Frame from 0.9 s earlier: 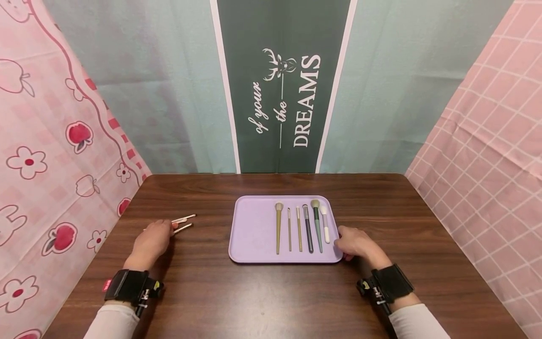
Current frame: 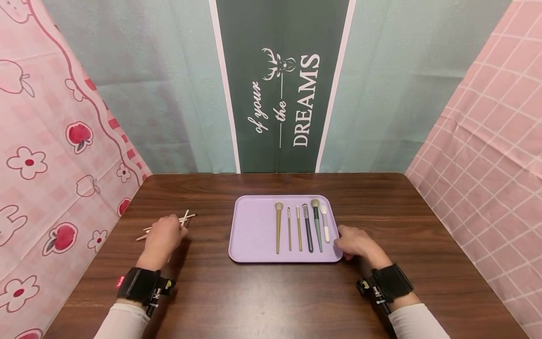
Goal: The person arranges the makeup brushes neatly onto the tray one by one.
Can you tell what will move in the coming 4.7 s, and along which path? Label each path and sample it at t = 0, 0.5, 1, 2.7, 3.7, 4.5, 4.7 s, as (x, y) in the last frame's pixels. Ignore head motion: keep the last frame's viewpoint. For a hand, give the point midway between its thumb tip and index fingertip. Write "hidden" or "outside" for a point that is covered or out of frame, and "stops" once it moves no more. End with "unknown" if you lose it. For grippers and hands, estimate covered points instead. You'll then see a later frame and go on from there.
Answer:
thin white makeup brush with small dark tip: (180, 232) (188, 234) (204, 231) (250, 226) (262, 225) stops
left hand: (183, 233) (191, 232) (206, 229) (253, 223) (264, 222) (268, 224) (269, 223)

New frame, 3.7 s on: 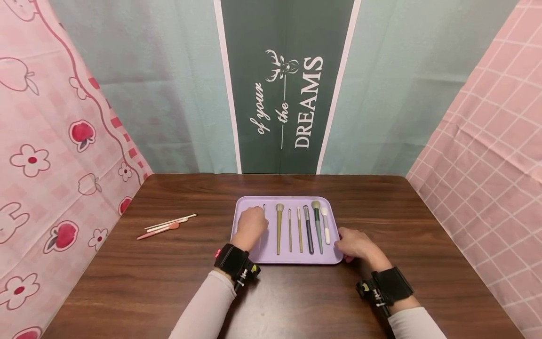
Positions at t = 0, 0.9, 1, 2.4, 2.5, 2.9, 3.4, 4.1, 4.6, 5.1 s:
left hand: (265, 223) (269, 224) (270, 224) (268, 221) (265, 219) (248, 216) (225, 221) (195, 227) (179, 234) (171, 235)

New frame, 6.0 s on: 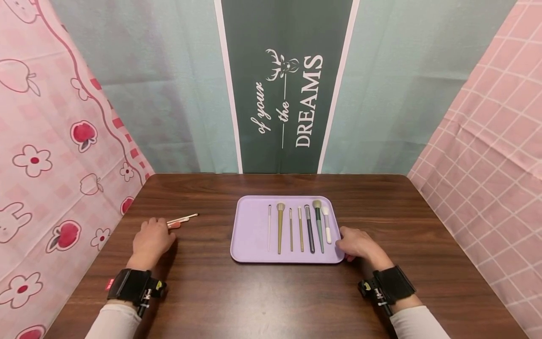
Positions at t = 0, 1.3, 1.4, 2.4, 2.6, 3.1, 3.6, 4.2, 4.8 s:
pink makeup brush: (160, 231) (163, 233) (164, 233) (174, 232) (179, 232) (190, 232) (206, 229) (226, 227) (241, 225)
left hand: (168, 234) (168, 233) (171, 232) (183, 231) (186, 234) (195, 233) (209, 229) (231, 226) (247, 219)

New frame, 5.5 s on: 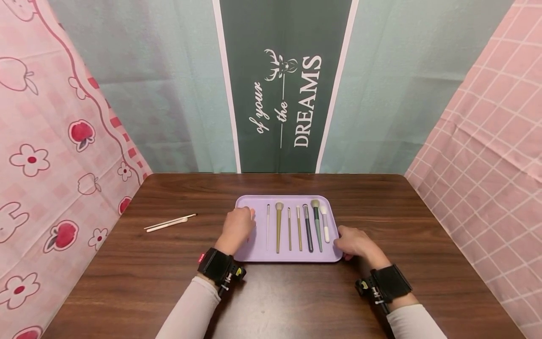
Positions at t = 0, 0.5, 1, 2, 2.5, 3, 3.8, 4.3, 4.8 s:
left hand: (255, 221) (260, 222) (263, 223) (264, 226) (264, 223) (256, 218) (225, 221) (201, 222) (182, 226)

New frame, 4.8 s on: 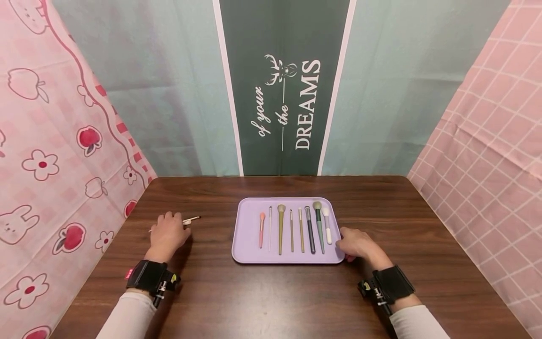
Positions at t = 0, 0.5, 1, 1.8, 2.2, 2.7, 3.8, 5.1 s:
short white makeup brush with white bristles: (172, 227) (172, 227) (172, 227) (173, 230) (175, 227) (182, 228) (198, 228) (230, 225)
left hand: (186, 227) (181, 228) (181, 230) (180, 230) (180, 228) (186, 226) (201, 226) (235, 221)

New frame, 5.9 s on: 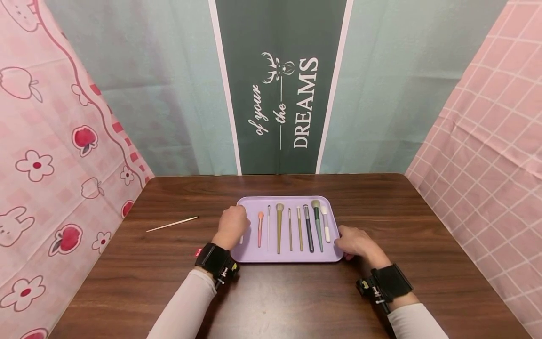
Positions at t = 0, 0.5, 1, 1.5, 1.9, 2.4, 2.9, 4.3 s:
left hand: (248, 223) (253, 223) (254, 222) (255, 222) (258, 221) (256, 222) (243, 216) (183, 224)

